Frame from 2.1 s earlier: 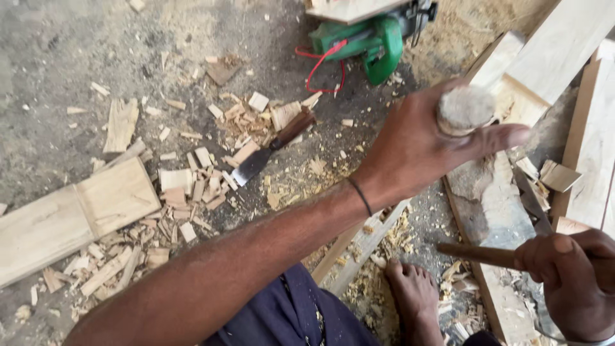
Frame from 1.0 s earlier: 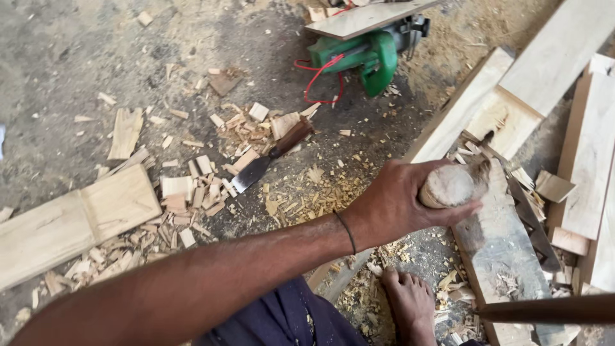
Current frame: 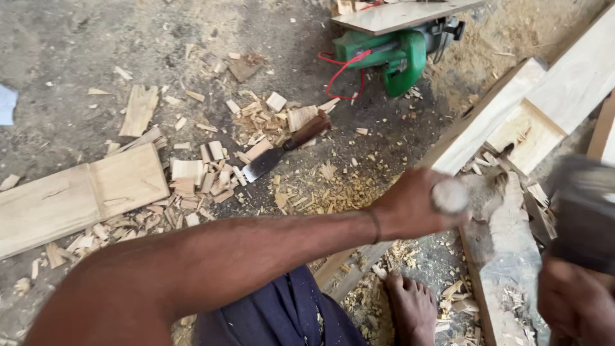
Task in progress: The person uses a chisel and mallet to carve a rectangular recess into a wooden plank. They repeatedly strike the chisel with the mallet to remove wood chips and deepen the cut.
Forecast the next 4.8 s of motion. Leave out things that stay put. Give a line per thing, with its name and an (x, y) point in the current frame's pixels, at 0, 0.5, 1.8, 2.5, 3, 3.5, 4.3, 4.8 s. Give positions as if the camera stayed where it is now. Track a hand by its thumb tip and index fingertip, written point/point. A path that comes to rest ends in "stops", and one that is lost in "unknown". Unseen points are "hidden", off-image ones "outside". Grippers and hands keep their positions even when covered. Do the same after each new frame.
chisel with a worn round wooden handle: (449, 197) (481, 139) (475, 207) (464, 204) (484, 152) (481, 191) (484, 211) (446, 216)
metal-headed hammer with a wooden handle: (581, 245) (555, 290) (598, 270) (551, 310) (564, 325) (549, 319) (543, 267) (539, 241)
left hand: (470, 221)/(461, 208) (521, 168)/(506, 162) (487, 234)/(486, 208) (481, 231)/(476, 215) (523, 179)/(499, 178) (506, 225)/(497, 212) (492, 242)/(492, 217) (467, 241)/(470, 223)
right hand: (395, 293)/(395, 278) (401, 294)/(397, 279) (390, 290)/(391, 275) (540, 281)/(531, 301) (546, 300)/(537, 322) (403, 296)/(399, 272) (398, 295)/(395, 279) (396, 292)/(396, 279)

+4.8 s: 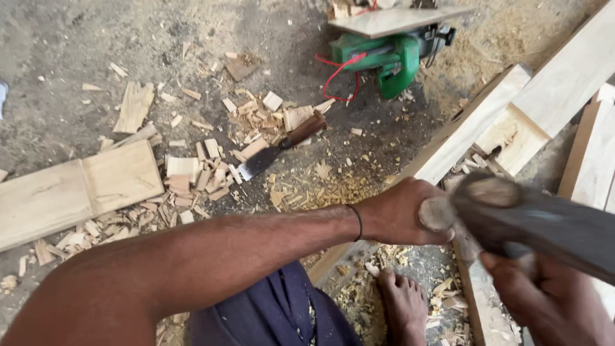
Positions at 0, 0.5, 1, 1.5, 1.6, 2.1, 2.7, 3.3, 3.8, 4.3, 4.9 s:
chisel with a worn round wooden handle: (436, 214) (507, 145) (486, 172) (463, 176) (466, 184) (473, 180) (482, 174) (492, 206) (471, 209) (484, 211) (461, 218)
metal-headed hammer with a wooden handle: (524, 240) (532, 286) (536, 287) (545, 201) (570, 191) (503, 244) (538, 296) (542, 290) (556, 249) (563, 239) (537, 288)
left hand: (457, 238)/(459, 222) (541, 191)/(532, 168) (506, 199)/(496, 182) (497, 209)/(490, 185) (489, 215)/(488, 191) (463, 241)/(466, 208) (510, 201)/(502, 181) (504, 240)/(499, 224) (495, 243)/(495, 222) (484, 242)/(482, 221) (466, 261)/(473, 226)
right hand: (388, 291)/(388, 278) (393, 293)/(388, 278) (396, 293)/(392, 280) (395, 292)/(392, 276) (394, 289)/(393, 276) (392, 293)/(391, 276) (386, 285)/(388, 274) (393, 289)/(391, 284) (392, 290)/(390, 276) (395, 291)/(396, 284) (508, 257)/(500, 265)

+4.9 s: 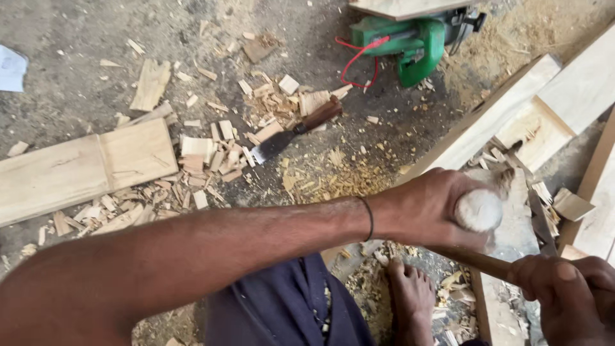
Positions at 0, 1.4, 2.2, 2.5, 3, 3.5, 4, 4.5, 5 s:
chisel with a worn round wooden handle: (478, 210) (480, 210) (494, 212) (494, 149) (492, 155) (490, 161) (466, 197) (462, 207) (457, 207)
metal-headed hammer with a wooden handle: (553, 284) (603, 320) (557, 292) (547, 289) (552, 291) (567, 284) (545, 204) (540, 225) (532, 225)
left hand: (480, 253)/(489, 220) (479, 246)/(479, 231) (498, 246)/(519, 224) (522, 186)/(514, 176) (509, 194)/(505, 181) (512, 209)/(514, 188) (486, 230)/(503, 198) (478, 237)/(493, 207) (467, 238)/(474, 214)
right hand: (525, 252)/(515, 260) (407, 285)/(408, 273) (565, 274)/(560, 293) (564, 282)/(563, 300) (560, 280)/(553, 302) (401, 283)/(398, 260) (398, 275)/(399, 260) (396, 276)/(400, 261) (416, 281)/(419, 253)

